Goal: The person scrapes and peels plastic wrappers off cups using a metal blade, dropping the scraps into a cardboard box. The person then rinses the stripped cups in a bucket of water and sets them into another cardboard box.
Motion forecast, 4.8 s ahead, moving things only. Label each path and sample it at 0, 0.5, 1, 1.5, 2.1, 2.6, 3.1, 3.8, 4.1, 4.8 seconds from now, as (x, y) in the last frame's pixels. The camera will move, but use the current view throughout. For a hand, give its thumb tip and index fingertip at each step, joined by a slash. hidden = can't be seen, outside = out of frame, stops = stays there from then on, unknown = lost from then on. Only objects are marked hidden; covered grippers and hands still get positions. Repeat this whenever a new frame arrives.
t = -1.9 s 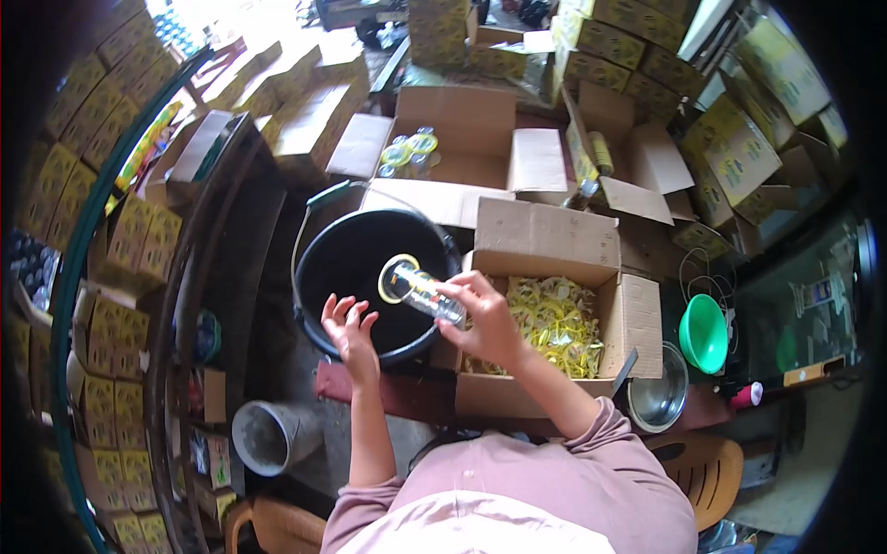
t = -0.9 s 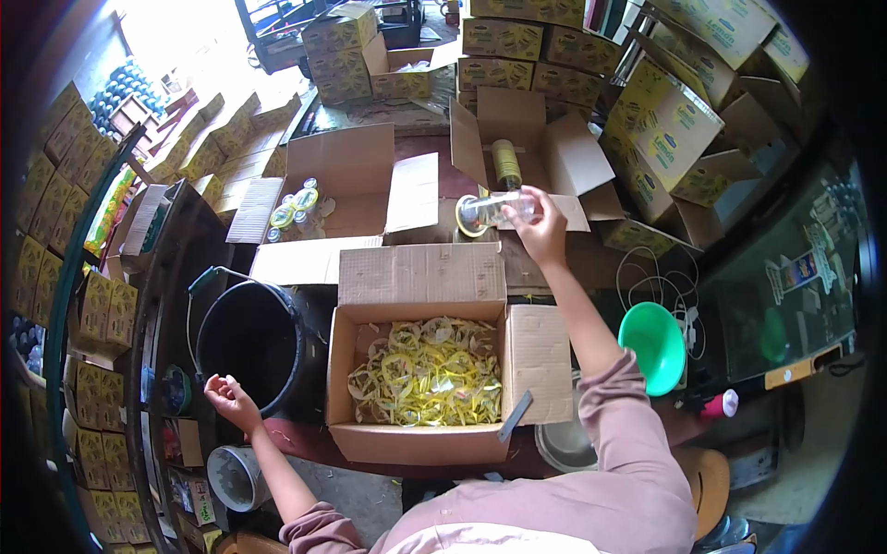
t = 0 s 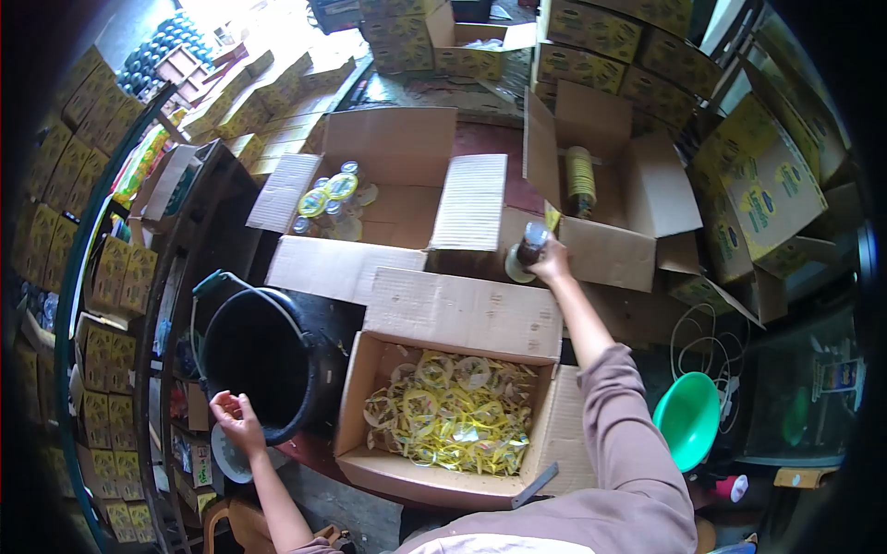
empty clear plastic cup: (529, 245) (511, 251) stops
plastic cup with yellow Lemon lid: (337, 215) (337, 215) (334, 213) (327, 205) (257, 429) (240, 385) (237, 396) stops
metal blade: (535, 485) (535, 485) (535, 485) (535, 485) (535, 485) (550, 475) (502, 459) (225, 401) (224, 402) (232, 404)
left hand: (238, 395)/(229, 393) (251, 398)/(229, 383) (247, 406)/(230, 392) (238, 404)/(221, 398) (235, 419)/(261, 401) (259, 401)/(232, 374) stops
right hand: (522, 259)/(537, 234) (389, 223)/(389, 213) (322, 214)/(344, 205) (327, 218)/(332, 194) (318, 502)/(311, 488) (540, 482)/(558, 487) (492, 475)/(515, 459) (250, 429)/(227, 410) (249, 430)/(227, 412) (262, 437)/(241, 417)

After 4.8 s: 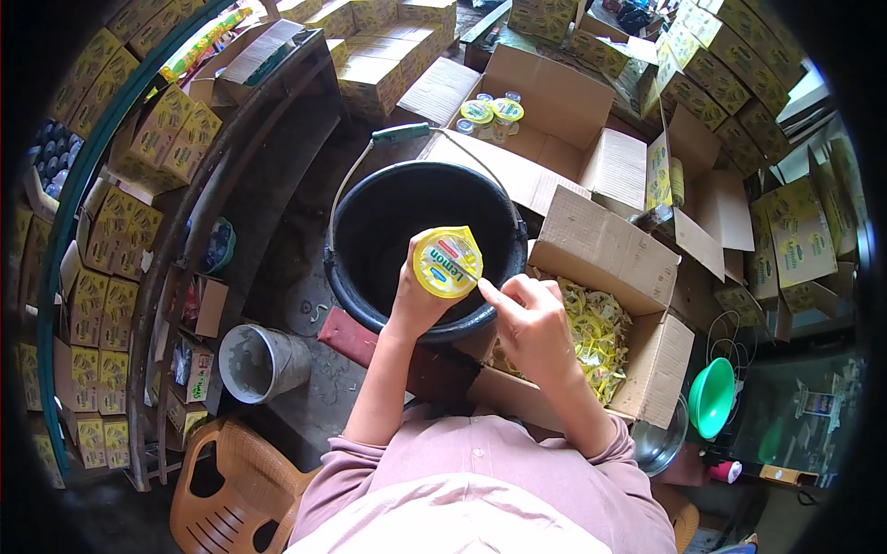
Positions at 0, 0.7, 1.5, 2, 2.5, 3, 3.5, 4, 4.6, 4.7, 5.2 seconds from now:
plastic cup with yellow Lemon lid: (446, 263) (437, 253) (435, 261) (436, 261) (436, 261) (442, 263) (446, 263) (451, 260) (396, 259) (393, 258) (402, 259)
metal blade: (464, 270) (511, 256) (437, 258) (438, 260) (440, 262) (446, 269) (455, 275) (478, 295) (515, 310) (523, 316) (538, 324)
left hand: (476, 283)/(445, 237) (462, 269)/(430, 232) (469, 273)/(425, 237) (471, 275)/(424, 237) (470, 276)/(426, 238) (474, 277)/(430, 240) (474, 279)/(433, 240) (471, 277)/(436, 235) (420, 272)/(431, 232) (415, 271)/(428, 239) (420, 273)/(430, 248)
right hand: (503, 316)/(485, 287) (543, 291)/(531, 264) (472, 291)/(455, 267) (473, 293)/(453, 269) (473, 293)/(453, 270) (474, 292)/(458, 273) (484, 295)/(469, 279) (510, 310)/(492, 293) (530, 322)/(525, 296) (536, 332)/(534, 307) (540, 339)/(544, 319)

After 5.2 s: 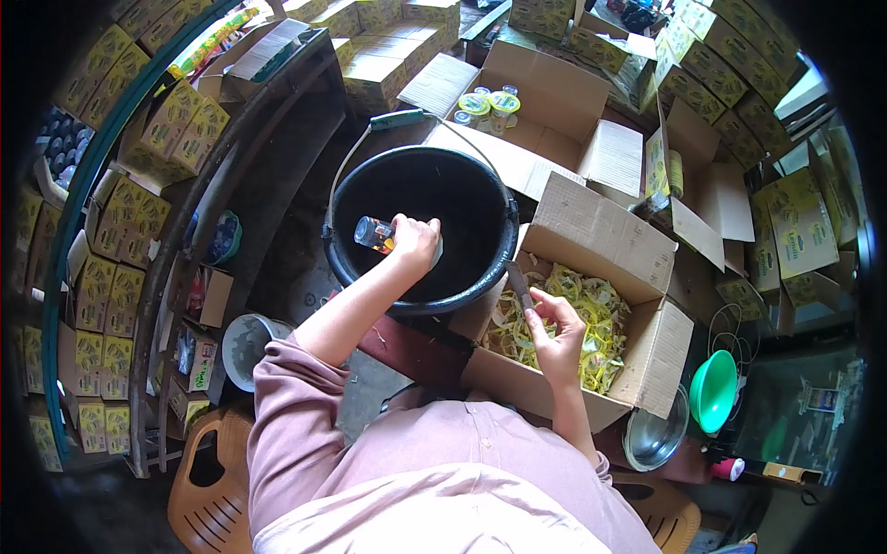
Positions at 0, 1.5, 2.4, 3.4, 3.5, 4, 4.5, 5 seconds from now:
plastic cup with yellow Lemon lid: (398, 240) (394, 214) (392, 273) (398, 274) (403, 261) (455, 237) (446, 240) (442, 237)
metal blade: (521, 288) (519, 285) (529, 283) (536, 279) (536, 279) (510, 242) (486, 237) (478, 238)
left hand: (416, 254)/(425, 230) (413, 223)/(421, 190) (406, 287)/(394, 260) (412, 297)/(388, 274) (424, 276)/(400, 247) (470, 264)/(449, 213) (451, 267)/(436, 219) (453, 266)/(438, 223)
right hand: (529, 313)/(532, 292) (527, 311)/(528, 291) (535, 310)/(540, 291) (540, 309)/(547, 291) (541, 307)/(548, 289) (542, 252)/(537, 244) (516, 254)/(509, 240) (507, 260)/(498, 241)

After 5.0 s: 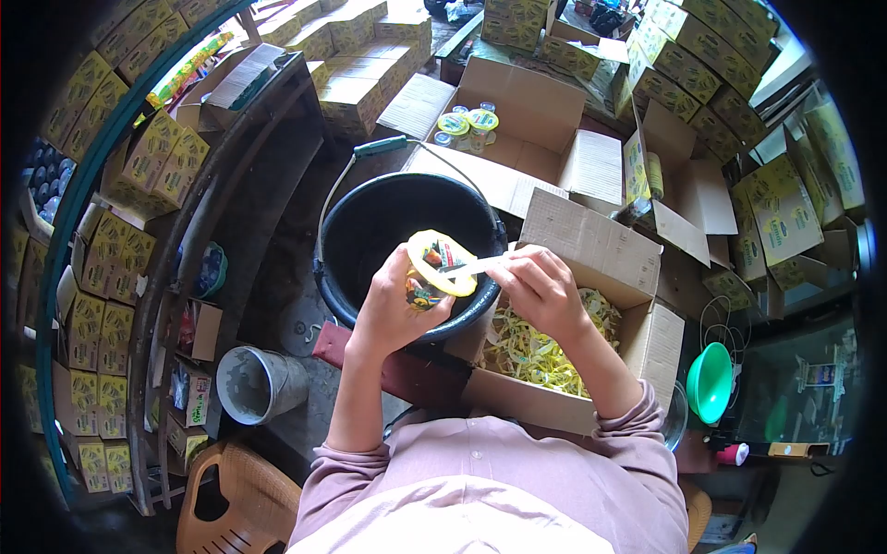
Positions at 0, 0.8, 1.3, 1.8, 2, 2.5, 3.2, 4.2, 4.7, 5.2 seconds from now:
plastic cup with yellow Lemon lid: (437, 269) (443, 288) (469, 324) (469, 316) (486, 300) (490, 290) (487, 287) (490, 301) stops
metal blade: (473, 267) (468, 284) (493, 323) (500, 313) (511, 299) (521, 291) (517, 287) (525, 303) (533, 310) (523, 312)
left hand: (449, 296)/(432, 254) (460, 313)/(431, 264) (486, 352)/(460, 299) (486, 343)/(468, 291) (502, 328)/(487, 276) (502, 319)/(497, 268) (500, 316)/(495, 263) (503, 335)/(506, 286) (503, 346)/(508, 302) (496, 348)/(506, 304)
right hand: (502, 286)/(493, 269) (494, 298)/(489, 281) (529, 329)/(528, 321) (527, 325)/(523, 313) (537, 313)/(535, 299) (536, 287)/(526, 249) (541, 283)/(533, 241) (539, 295)/(529, 263) (548, 307)/(533, 269) (541, 306)/(532, 277)

